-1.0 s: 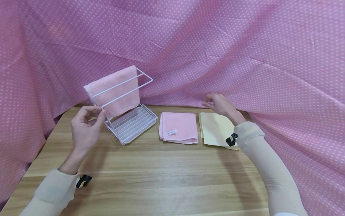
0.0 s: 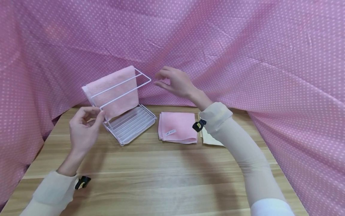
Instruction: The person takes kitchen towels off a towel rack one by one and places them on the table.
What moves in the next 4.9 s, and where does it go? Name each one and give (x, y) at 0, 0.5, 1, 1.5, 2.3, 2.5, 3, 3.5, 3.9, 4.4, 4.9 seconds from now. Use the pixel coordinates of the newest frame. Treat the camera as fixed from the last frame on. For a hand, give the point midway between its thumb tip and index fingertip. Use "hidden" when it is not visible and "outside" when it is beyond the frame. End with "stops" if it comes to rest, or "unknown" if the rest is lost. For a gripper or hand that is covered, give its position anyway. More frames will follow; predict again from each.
pink kitchen towel: (114, 93) (114, 93) (114, 93) (114, 93) (115, 96) (115, 95) (114, 94) (112, 92) (113, 89) (111, 79) (113, 69)
right hand: (153, 82) (131, 78) (118, 76) (112, 76) (108, 78) (108, 79) (108, 78) (110, 74) (114, 69) (117, 59) (119, 51)

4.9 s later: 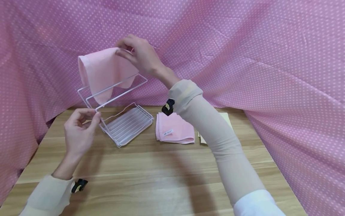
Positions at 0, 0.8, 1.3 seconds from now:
pink kitchen towel: (108, 71) (115, 63) (129, 59)
right hand: (114, 52) (123, 42) (132, 37)

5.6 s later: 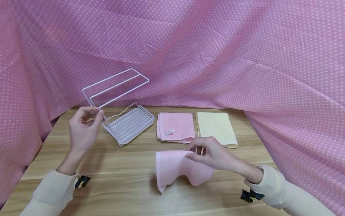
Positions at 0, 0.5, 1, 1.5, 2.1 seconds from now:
pink kitchen towel: (183, 167) (182, 175) (181, 172) stops
right hand: (184, 155) (181, 162) (178, 153) (177, 150) (176, 148)

